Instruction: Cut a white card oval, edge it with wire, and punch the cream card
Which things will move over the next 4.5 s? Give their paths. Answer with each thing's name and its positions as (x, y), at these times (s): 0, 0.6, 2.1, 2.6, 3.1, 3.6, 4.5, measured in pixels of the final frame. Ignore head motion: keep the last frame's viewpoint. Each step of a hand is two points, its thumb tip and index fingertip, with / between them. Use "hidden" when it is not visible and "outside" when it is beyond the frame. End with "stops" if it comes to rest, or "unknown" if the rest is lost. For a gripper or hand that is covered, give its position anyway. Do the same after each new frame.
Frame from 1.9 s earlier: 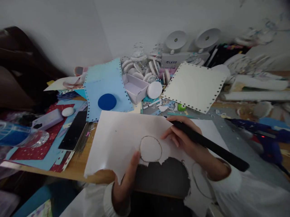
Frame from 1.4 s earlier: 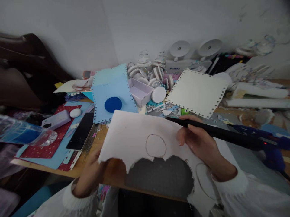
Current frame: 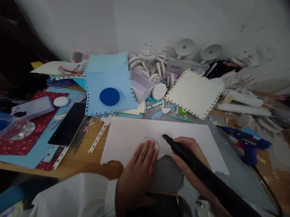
white card sheet with drawn ovals: (164, 131) (165, 135) (163, 135) (164, 135) (165, 136) (166, 138) (161, 132)
black utility knife: (206, 177) (199, 175) (211, 163) (211, 163) (214, 154) (226, 139) (204, 155)
left hand: (161, 203)/(159, 150) (158, 182)/(157, 148) (151, 158)/(155, 148) (148, 160)/(155, 149) (153, 168)/(155, 148) (152, 160)/(159, 148) (146, 155)/(149, 156)
right hand: (174, 153)/(176, 142) (171, 158)/(175, 158) (172, 151)/(175, 150) (172, 151)/(175, 149) (179, 147)/(183, 159) (185, 137)/(178, 141) (168, 146)/(166, 139)

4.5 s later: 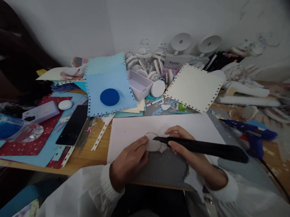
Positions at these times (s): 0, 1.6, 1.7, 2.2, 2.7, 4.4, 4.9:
white card sheet with drawn ovals: (161, 128) (166, 128) (166, 128) (166, 127) (163, 137) (134, 159) (138, 162)
black utility knife: (203, 148) (199, 149) (199, 149) (201, 146) (248, 159) (250, 167) (224, 148)
right hand: (168, 141)/(166, 135) (170, 140)/(169, 136) (171, 140)/(171, 135) (173, 138)/(172, 134) (221, 153)/(208, 142) (198, 149)/(198, 140) unknown

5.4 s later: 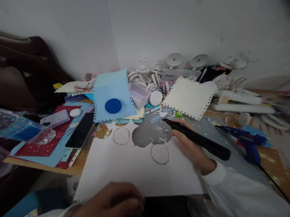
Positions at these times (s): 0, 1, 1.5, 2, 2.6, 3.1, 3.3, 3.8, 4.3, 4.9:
white card sheet with drawn ovals: (140, 166) (147, 157) (148, 159) (147, 161) stops
black utility knife: (197, 138) (206, 144) (196, 141) (200, 143) (200, 141) (201, 143) (206, 144) (207, 145) (206, 138) (204, 137)
left hand: (138, 196)/(143, 204) (158, 146)/(149, 135) (158, 144)/(150, 135) (159, 145)/(150, 135) (158, 145)/(149, 134) (158, 145)/(149, 133) (158, 144)/(148, 133) (157, 141)/(147, 131) (157, 142)/(147, 131) (157, 143)/(154, 129)
right hand: (174, 130)/(173, 122) (179, 132)/(177, 127) (171, 132)/(167, 129) (173, 134)/(166, 130) (173, 134)/(167, 130) (172, 135)/(167, 133) (174, 137)/(169, 135) (173, 139)/(169, 138) (175, 138)/(170, 137) (175, 137)/(170, 134)

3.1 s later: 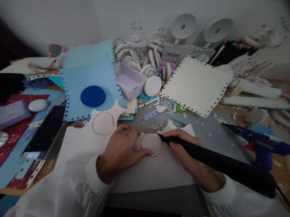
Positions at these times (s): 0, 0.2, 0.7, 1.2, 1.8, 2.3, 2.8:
white card sheet with drawn ovals: (135, 171) (135, 171) (134, 169) (135, 168) (135, 170) (134, 170) (133, 165)
black utility knife: (215, 162) (222, 163) (222, 163) (221, 152) (219, 151) (218, 149) (223, 150)
left hand: (151, 153)/(140, 135) (151, 153)/(140, 136) (150, 148)/(139, 133) (150, 149)/(138, 133) (150, 152)/(148, 131) (152, 151)/(148, 133) (144, 143)/(140, 134)
right hand: (172, 142)/(164, 139) (174, 144)/(167, 141) (172, 145)/(167, 144) (174, 145)/(168, 144) (175, 143)/(169, 141) (178, 138)/(175, 138) (184, 134)/(183, 128)

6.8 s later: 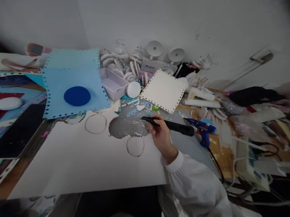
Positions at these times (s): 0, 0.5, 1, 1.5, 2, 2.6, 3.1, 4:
white card sheet with drawn ovals: (111, 157) (111, 157) (111, 157) (115, 169) (117, 157) stops
black utility knife: (169, 125) (170, 126) (170, 126) (174, 126) (162, 136) (154, 143) (155, 144) (152, 147)
right hand: (155, 120)/(154, 118) (154, 121)/(154, 119) (154, 121)/(154, 119) (153, 119)/(153, 115) (140, 124)/(141, 119) (135, 130)/(138, 127) (136, 131)/(139, 127) (133, 132)/(136, 131)

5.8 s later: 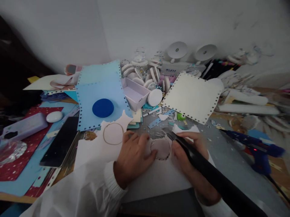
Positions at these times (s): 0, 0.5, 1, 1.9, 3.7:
white card sheet with drawn ovals: (150, 178) outside outside (96, 189) (83, 202)
black utility knife: (208, 172) outside (211, 160) (215, 160) (215, 160)
left hand: (154, 149)/(151, 140) (172, 184)/(166, 170) (161, 206)/(158, 192) outside/(152, 212) outside
right hand: (175, 142)/(178, 137) (179, 181)/(180, 170) (199, 140)/(193, 135) outside outside

